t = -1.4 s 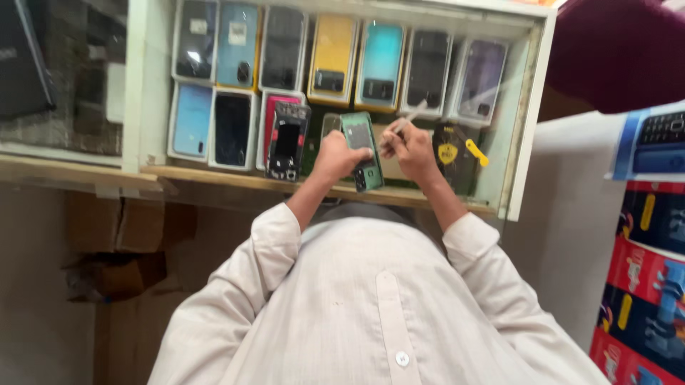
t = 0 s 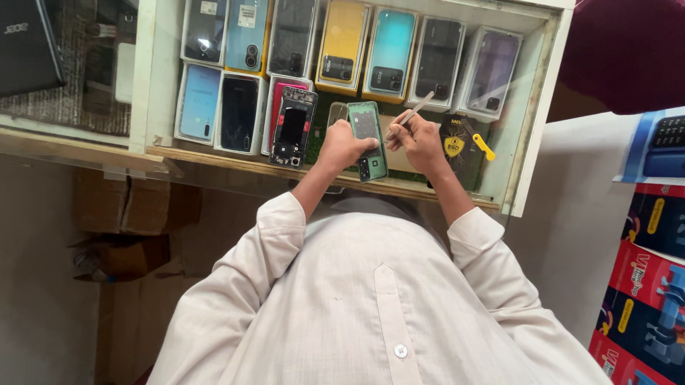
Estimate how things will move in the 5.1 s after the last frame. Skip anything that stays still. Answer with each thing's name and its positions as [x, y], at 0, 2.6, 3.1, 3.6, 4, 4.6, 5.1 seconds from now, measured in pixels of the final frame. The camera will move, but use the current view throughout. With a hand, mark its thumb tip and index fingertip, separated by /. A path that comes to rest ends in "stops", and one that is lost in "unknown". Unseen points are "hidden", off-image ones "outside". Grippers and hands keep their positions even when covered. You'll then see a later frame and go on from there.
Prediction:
green phone back cover: [367, 141] [359, 147] [352, 144] [348, 162] [342, 171] stops
thin metal tweezers: [411, 114] hidden hidden [412, 171] [383, 180] stops
left hand: [375, 142]/[362, 139] [364, 148]/[351, 147] [362, 142]/[359, 139] [353, 162]/[366, 151] [346, 172]/[360, 159] [343, 176]/[358, 166] [346, 175]/[363, 165]

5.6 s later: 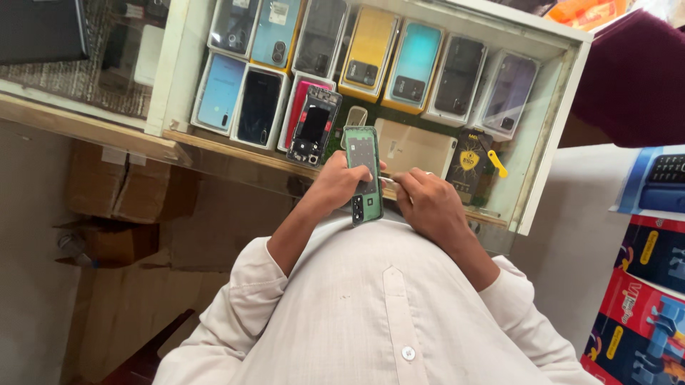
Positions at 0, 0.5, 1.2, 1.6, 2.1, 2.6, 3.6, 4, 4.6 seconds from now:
green phone back cover: [364, 174] [357, 177] [345, 187] stops
thin metal tweezers: [398, 184] [397, 190] [381, 206] [383, 209] [383, 206] [383, 211] stops
left hand: [366, 175]/[380, 167] [359, 178]/[375, 170] [349, 188]/[365, 181] stops
right hand: [399, 187]/[396, 180] [396, 191]/[391, 182] [384, 211]/[379, 202] [385, 209]/[382, 203] [387, 209]/[382, 200] [385, 212]/[382, 205] [385, 213]/[385, 209] [386, 215]/[385, 208] [380, 214]/[382, 209]

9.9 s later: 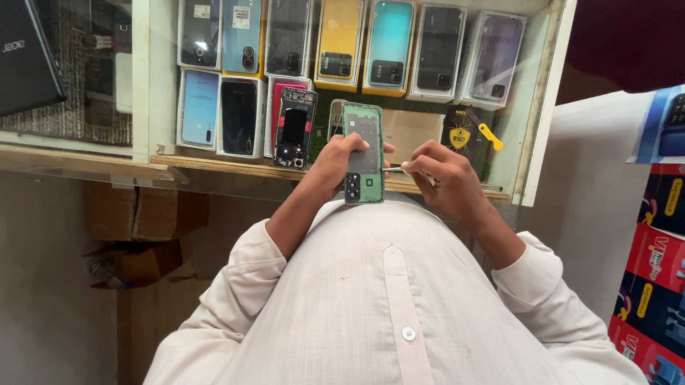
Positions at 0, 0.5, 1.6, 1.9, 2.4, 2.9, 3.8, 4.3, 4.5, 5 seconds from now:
left hand: [360, 145]/[389, 147] [364, 144]/[389, 147] [367, 144]/[380, 142] [380, 156]/[397, 151] [379, 161]/[393, 150] [377, 156]/[387, 146] [377, 153]/[384, 143] [376, 151]/[383, 140] [377, 151]/[388, 140] [381, 149]/[393, 138]

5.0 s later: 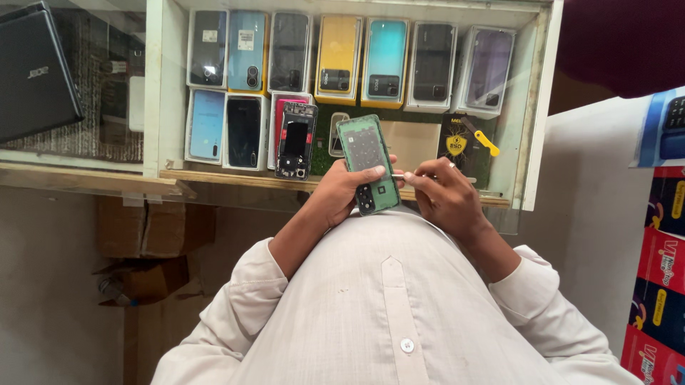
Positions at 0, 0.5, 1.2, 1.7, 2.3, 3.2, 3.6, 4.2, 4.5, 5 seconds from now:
left hand: [381, 168]/[392, 157] [379, 183]/[393, 172] [375, 179]/[389, 166] [376, 177]/[388, 163] [379, 175]/[389, 161] [381, 178]/[393, 164] [380, 176]/[392, 162] [379, 173]/[390, 160] stops

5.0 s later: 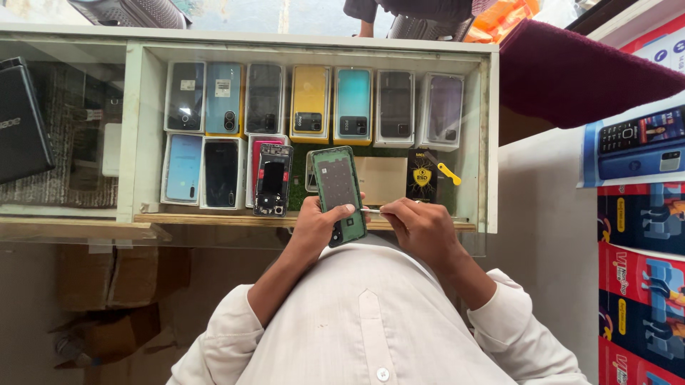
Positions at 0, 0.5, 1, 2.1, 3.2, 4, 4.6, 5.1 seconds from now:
green phone back cover: [339, 196] [340, 193] [340, 186] [346, 187] [346, 189] [343, 188] [349, 183] [347, 181]
thin metal tweezers: [382, 212] [386, 206] [386, 202] [399, 210] stops
left hand: [350, 208]/[360, 196] [351, 205]/[362, 193] [352, 198]/[362, 187] [358, 203]/[369, 190] [358, 205]/[367, 191] [355, 202]/[358, 194] [357, 194]/[365, 194] [364, 205]/[365, 199]
right hand: [384, 215]/[385, 213] [388, 208]/[389, 206] [387, 201]/[386, 200] [394, 211]/[403, 208] [396, 214]/[400, 211] [398, 210]/[395, 206] [400, 212]/[398, 206] [396, 211]/[391, 203]

